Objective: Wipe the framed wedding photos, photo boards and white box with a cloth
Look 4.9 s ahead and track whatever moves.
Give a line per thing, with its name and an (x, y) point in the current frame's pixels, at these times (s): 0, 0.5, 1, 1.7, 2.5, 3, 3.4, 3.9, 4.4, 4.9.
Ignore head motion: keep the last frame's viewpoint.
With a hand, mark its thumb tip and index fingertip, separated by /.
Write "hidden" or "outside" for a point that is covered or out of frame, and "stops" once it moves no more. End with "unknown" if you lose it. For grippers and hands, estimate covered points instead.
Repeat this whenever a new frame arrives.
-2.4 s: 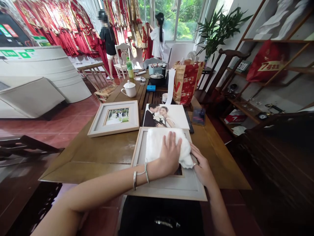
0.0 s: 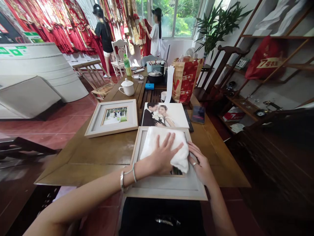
white cloth: (165, 149) (146, 168) (146, 153) (147, 157) (179, 195) (146, 183) (144, 190) (146, 143) (147, 191) (154, 136)
left hand: (169, 165)/(182, 144) (153, 188)/(165, 159) (144, 174)/(162, 155) (147, 176)/(162, 155) (188, 229)/(200, 186) (134, 211)/(166, 179) (126, 223)/(163, 185) (142, 159)/(157, 142) (135, 222)/(164, 184) (159, 147)/(167, 129)

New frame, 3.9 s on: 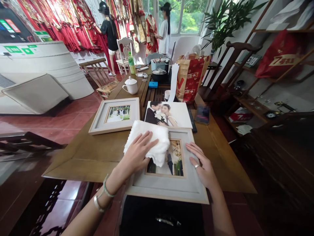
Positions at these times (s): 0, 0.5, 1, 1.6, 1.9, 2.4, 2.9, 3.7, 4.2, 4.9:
white cloth: (148, 142) (147, 191) (156, 135) (172, 141) (169, 165) (166, 153) (163, 194) (158, 186) (159, 154) (154, 146)
left hand: (143, 158)/(158, 141) (133, 220)/(164, 185) (160, 147)/(169, 129) (178, 156)/(183, 140) (174, 186)/(182, 162) (171, 170)/(178, 148) (169, 220)/(179, 183) (160, 206)/(174, 175) (163, 171)/(173, 149) (159, 161)/(167, 140)

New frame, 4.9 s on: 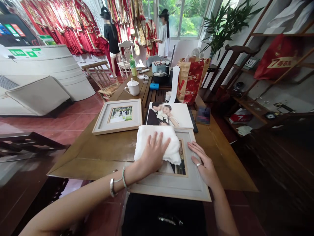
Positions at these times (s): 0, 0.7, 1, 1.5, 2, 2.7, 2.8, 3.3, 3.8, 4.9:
white cloth: (157, 145) (142, 196) (151, 145) (147, 190) (179, 197) (163, 155) (164, 149) (165, 155) (160, 154) (154, 152)
left hand: (162, 160)/(169, 140) (138, 223)/(158, 186) (153, 161)/(164, 140) (143, 221)/(168, 180) (196, 235)/(202, 189) (166, 173)/(180, 154) (168, 167)/(180, 146) (169, 171)/(180, 151) (163, 174)/(173, 149) (160, 164)/(168, 145)

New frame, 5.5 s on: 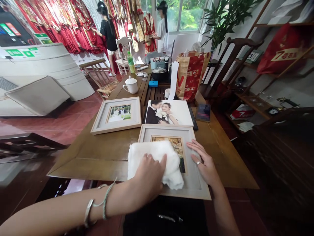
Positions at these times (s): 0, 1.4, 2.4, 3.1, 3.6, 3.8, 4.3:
white cloth: (155, 165) (161, 191) (157, 178) (147, 194) (154, 141) (171, 135) (164, 144)
left hand: (159, 180)/(165, 154) (161, 207)/(183, 180) (162, 201)/(174, 176) (142, 205)/(163, 190) (163, 152)/(166, 129) (177, 144)/(186, 127) (169, 157)/(182, 145)

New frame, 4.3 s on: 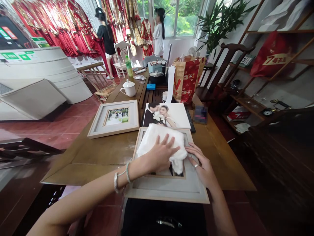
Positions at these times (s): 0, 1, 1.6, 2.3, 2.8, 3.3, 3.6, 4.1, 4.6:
white cloth: (162, 147) (150, 139) (148, 185) (147, 196) (160, 147) (143, 186) (151, 188) (153, 149) (156, 154)
left hand: (167, 161)/(180, 148) (154, 150)/(164, 133) (139, 207)/(166, 178) (132, 215)/(157, 182) (161, 163)/(168, 141) (141, 205)/(149, 173) (147, 210)/(163, 174) (155, 165)/(165, 143) (159, 173)/(168, 147)

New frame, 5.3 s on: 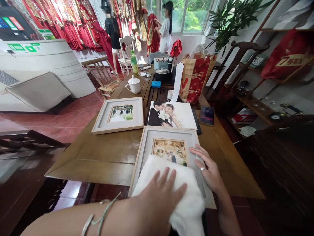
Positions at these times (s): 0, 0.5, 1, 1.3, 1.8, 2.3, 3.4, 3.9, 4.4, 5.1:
white cloth: (168, 193) (174, 176) (169, 163) (168, 150) (155, 193) (149, 160) (158, 169) (166, 138) (170, 139) (170, 157)
left hand: (166, 219)/(185, 187) (179, 198)/(187, 165) (173, 181)/(180, 155) (168, 164)/(180, 146) (153, 214)/(170, 186) (146, 179)/(162, 157) (153, 189)/(173, 164) (163, 148)/(181, 138) (171, 152)/(184, 141) (175, 170)/(184, 153)

